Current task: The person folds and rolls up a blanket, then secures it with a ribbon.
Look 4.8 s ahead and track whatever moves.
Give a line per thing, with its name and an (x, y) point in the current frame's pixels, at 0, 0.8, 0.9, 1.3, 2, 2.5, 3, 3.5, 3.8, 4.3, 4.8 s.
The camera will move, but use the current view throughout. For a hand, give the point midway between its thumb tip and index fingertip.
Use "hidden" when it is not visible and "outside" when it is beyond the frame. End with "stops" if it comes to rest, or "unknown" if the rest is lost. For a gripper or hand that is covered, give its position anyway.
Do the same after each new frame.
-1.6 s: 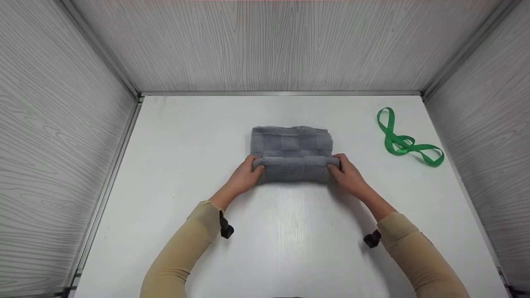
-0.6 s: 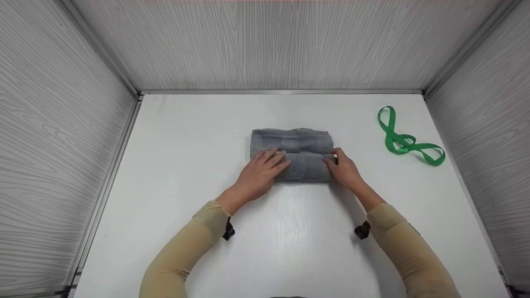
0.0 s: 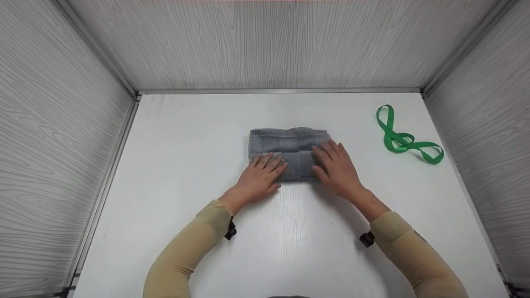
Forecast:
gray blanket: (292, 155) (292, 154) (292, 155) (291, 155) (293, 161) (293, 165) stops
right hand: (311, 153) (311, 164) (311, 163) (311, 159) (322, 155) (322, 148) (321, 148) (320, 150) (319, 145) (306, 161) (309, 165)

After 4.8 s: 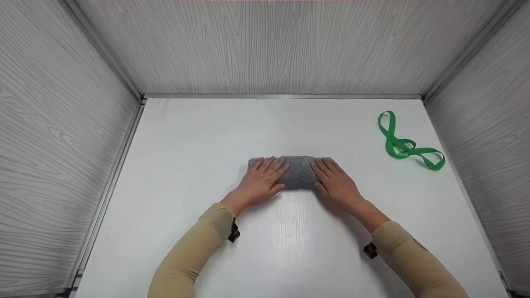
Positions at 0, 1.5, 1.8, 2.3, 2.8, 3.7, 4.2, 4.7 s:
gray blanket: (294, 172) (291, 174) (292, 176) (292, 178) (295, 181) stops
left hand: (282, 170) (262, 177) (266, 184) (273, 193) (286, 205) (296, 203) (299, 186) (296, 188)
right hand: (311, 169) (320, 167) (318, 160) (313, 155) (306, 150) (296, 150) stops

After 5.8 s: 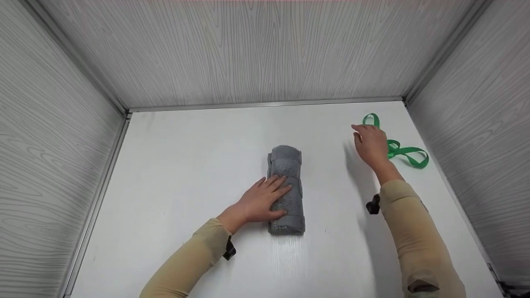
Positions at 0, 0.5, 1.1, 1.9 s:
green ribbon: (391, 147) (391, 147) (386, 149) (375, 139)
right hand: (351, 126) (383, 141) (389, 151) (386, 114)

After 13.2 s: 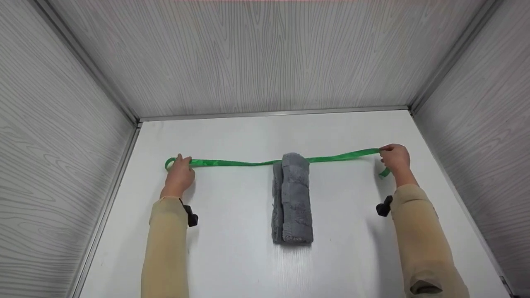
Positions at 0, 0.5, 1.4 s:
right hand: (377, 147) (384, 154) (381, 137)

